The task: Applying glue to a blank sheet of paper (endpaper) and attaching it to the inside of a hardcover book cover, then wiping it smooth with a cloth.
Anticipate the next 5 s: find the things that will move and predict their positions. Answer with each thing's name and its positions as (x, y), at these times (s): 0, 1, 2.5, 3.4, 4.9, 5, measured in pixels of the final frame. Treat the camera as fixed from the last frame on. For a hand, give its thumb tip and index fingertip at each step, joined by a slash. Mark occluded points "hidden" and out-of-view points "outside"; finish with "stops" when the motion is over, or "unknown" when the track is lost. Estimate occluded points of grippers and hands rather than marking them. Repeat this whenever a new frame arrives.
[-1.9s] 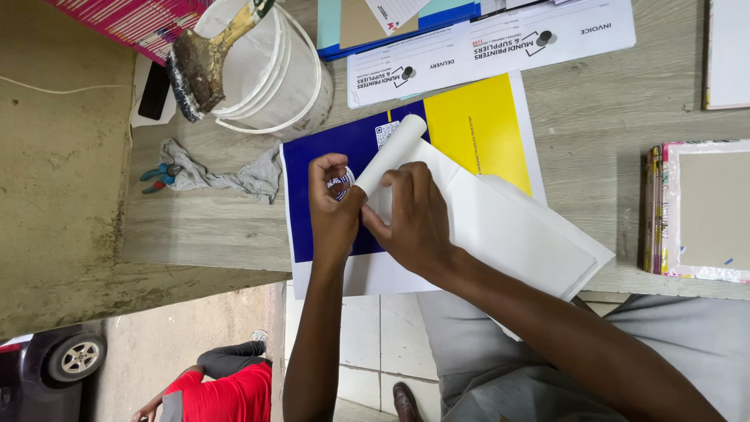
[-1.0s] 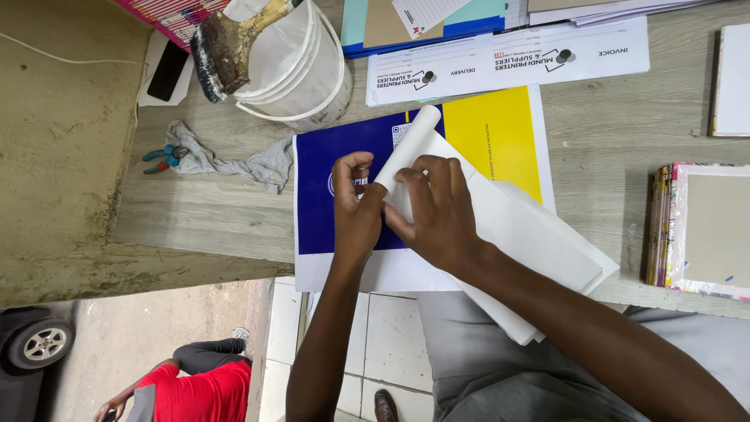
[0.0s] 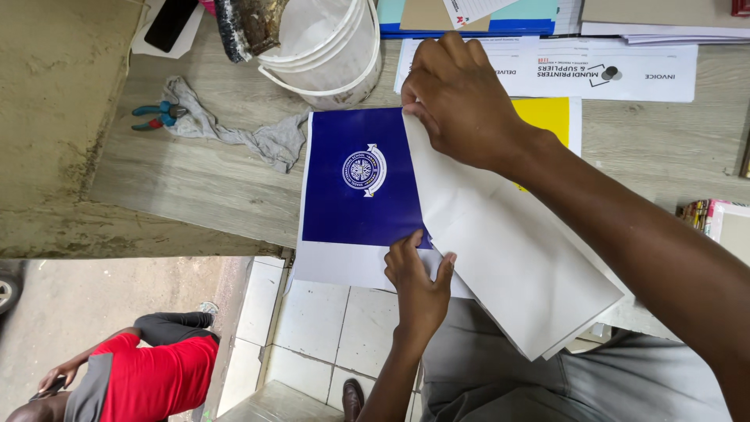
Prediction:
white endpaper sheet: (498, 229) (508, 220) (528, 93) outside outside outside
hardcover board with colourful patterned edges: (732, 231) (732, 231) (732, 231) (732, 231) outside outside
left hand: (452, 262)/(424, 241) (461, 229)/(441, 210) (449, 150)/(444, 156) (701, 232)/(688, 240) outside/(734, 223) outside/(742, 229)
right hand: (410, 112)/(415, 110) (435, 86)/(439, 83) outside outside outside outside

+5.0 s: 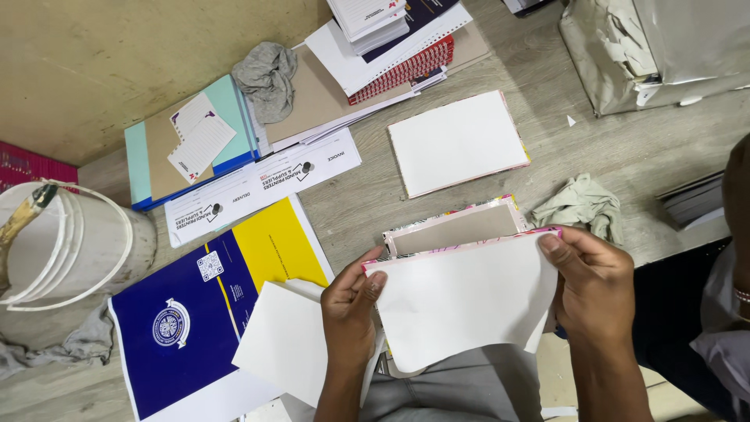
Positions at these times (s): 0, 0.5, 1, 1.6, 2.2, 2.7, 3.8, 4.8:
white endpaper sheet: (462, 299) (475, 313) (470, 320) (468, 324) (443, 330) (475, 248) (464, 254) (464, 254)
hardcover board with colourful patterned edges: (462, 287) (482, 298) (477, 305) (474, 309) (444, 318) (478, 245) (464, 254) (464, 254)
pale greenish-white wiping cloth: (580, 207) (580, 207) (580, 207) (580, 207) (580, 207) (580, 207) (573, 169) (411, 234)
left hand: (383, 280)/(381, 256) (379, 293)/(388, 279) (365, 300)/(379, 286) (368, 305)/(378, 303) (353, 308)/(356, 291) (400, 277)/(400, 255) (534, 325)/(505, 268) (523, 325)/(532, 310)
right hand: (545, 243)/(542, 241) (556, 246)/(555, 244) (558, 253)/(555, 255) (559, 257)/(560, 259) (540, 272)/(533, 292) (539, 279)/(529, 278) (555, 180)/(597, 160) (417, 239)/(416, 229)

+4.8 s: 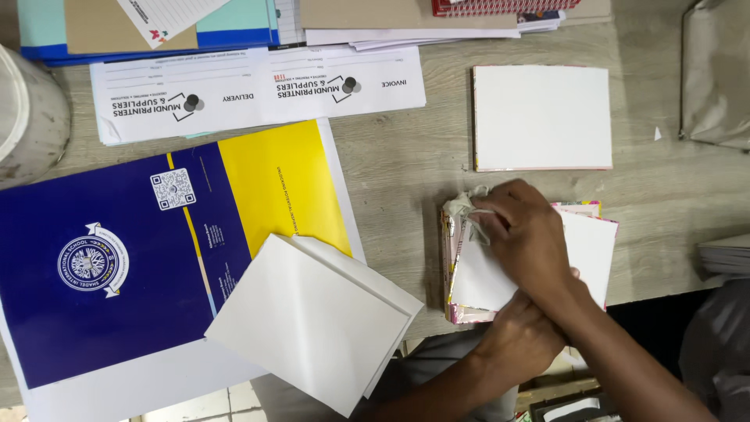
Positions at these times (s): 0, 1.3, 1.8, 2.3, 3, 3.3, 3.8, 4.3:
pale greenish-white wiping cloth: (471, 213) (464, 241) (700, 388) (609, 410) (638, 259) (501, 258) (505, 243) (488, 206)
left hand: (558, 334)/(572, 321) (561, 318)/(594, 291) (546, 331)/(552, 272) outside/(621, 372) (564, 414)/(571, 408) (516, 308)/(521, 317) (545, 325)/(509, 326) (546, 333)/(509, 329)
right hand: (476, 221)/(477, 209) (466, 248)/(465, 239) (719, 382)/(717, 375) (581, 376)/(562, 398) (621, 248)/(640, 244) (509, 284)/(507, 266) (506, 261)/(519, 256) (490, 224)/(510, 222)

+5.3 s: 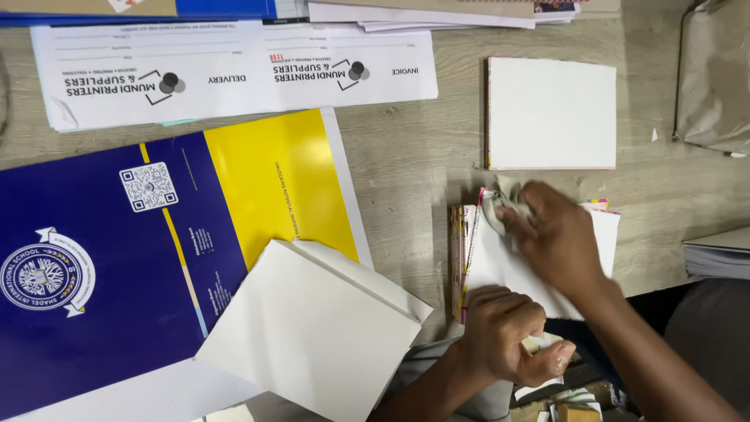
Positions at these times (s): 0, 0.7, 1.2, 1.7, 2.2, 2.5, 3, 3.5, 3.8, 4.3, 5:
white endpaper sheet: (540, 258) (540, 258) (540, 258) (540, 258) (540, 258) (540, 258) (540, 258) (540, 258) (540, 258) (537, 240) (537, 235)
hardcover board with colourful patterned edges: (540, 258) (540, 258) (540, 258) (540, 258) (540, 258) (540, 258) (540, 258) (540, 258) (540, 258) (537, 240) (537, 235)
pale greenish-white wiping cloth: (504, 204) (489, 246) (501, 219) (487, 190) (596, 287) (607, 213) (565, 294) (534, 280) (549, 288) (551, 266) (547, 271)
left hand: (569, 347)/(526, 343) (575, 359)/(524, 354) (551, 348)/(536, 332) (554, 332)/(536, 333) (549, 312)/(531, 321) (550, 305)/(534, 317) (504, 244)/(533, 279) (451, 251)/(500, 255) (444, 257)/(493, 244) (464, 266)/(498, 248) (469, 268)/(500, 248)
right hand: (503, 217)/(531, 229) (490, 256)/(504, 270) (499, 226)/(512, 242) (482, 191)/(496, 219) (596, 286)/(606, 322) (608, 224)/(608, 247) (563, 302)/(576, 333) (528, 293)/(545, 314) (540, 299)/(553, 328) (542, 280)/(558, 304) (545, 279)/(557, 307)

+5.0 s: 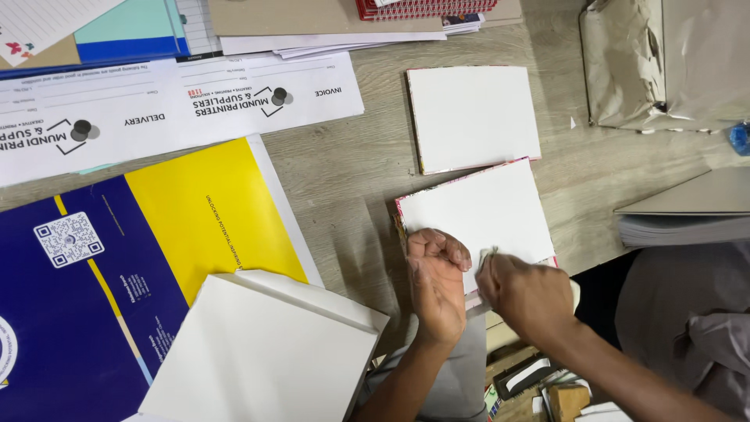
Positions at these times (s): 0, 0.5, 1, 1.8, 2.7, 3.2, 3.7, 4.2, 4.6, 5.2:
pale greenish-white wiping cloth: (492, 260) (500, 161) (501, 209) (553, 228) (525, 178) (482, 221) (458, 233) (521, 166) (529, 203) (553, 175)
left hand: (411, 269)/(440, 245) (411, 268)/(456, 276) (412, 256)/(460, 209) (612, 412)/(640, 357) (429, 276)/(460, 262) (425, 281)/(456, 277) (428, 281)/(456, 283) (430, 280)/(458, 285) (408, 281)/(451, 267) (587, 349)/(570, 328)
right hand: (491, 268)/(506, 293) (497, 170)/(514, 195) (507, 210)/(518, 225) (587, 222)/(572, 252) (533, 198)/(521, 184) (507, 234)/(469, 220) (478, 262)/(448, 239) (547, 189)/(521, 165) (553, 224)/(548, 195) (570, 184)/(561, 152)

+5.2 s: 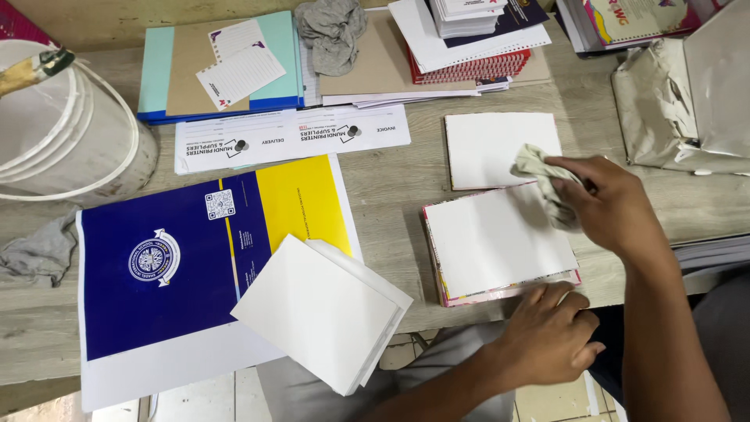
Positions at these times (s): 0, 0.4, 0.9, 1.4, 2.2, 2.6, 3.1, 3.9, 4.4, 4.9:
white endpaper sheet: (499, 239) (499, 239) (493, 243) (488, 246) (488, 246) (488, 246) (488, 246) (488, 246) (488, 246) (500, 257)
hardcover board with colourful patterned edges: (499, 239) (499, 239) (493, 243) (488, 246) (488, 246) (488, 246) (488, 246) (488, 246) (488, 246) (500, 257)
pale greenish-white wiping cloth: (546, 183) (449, 290) (414, 239) (602, 199) (580, 138) (452, 174) (468, 168) (468, 162) (575, 139) (631, 181)
left hand: (600, 354)/(584, 334) (596, 321)/(598, 317) (601, 336)/(600, 323) (511, 314)/(516, 299) (469, 146)/(468, 154) (448, 86)/(479, 121) (451, 87)/(488, 119) (444, 81)/(485, 115) (401, 88)/(429, 110) (424, 243)/(413, 248)
right hand: (560, 189)/(552, 165) (457, 318)/(425, 315) (444, 282)/(417, 260) (597, 186)/(593, 179) (579, 153)/(576, 136) (459, 183)/(449, 178) (471, 179)/(468, 172) (475, 170)/(468, 167) (583, 148)/(590, 145) (563, 195)/(551, 194)

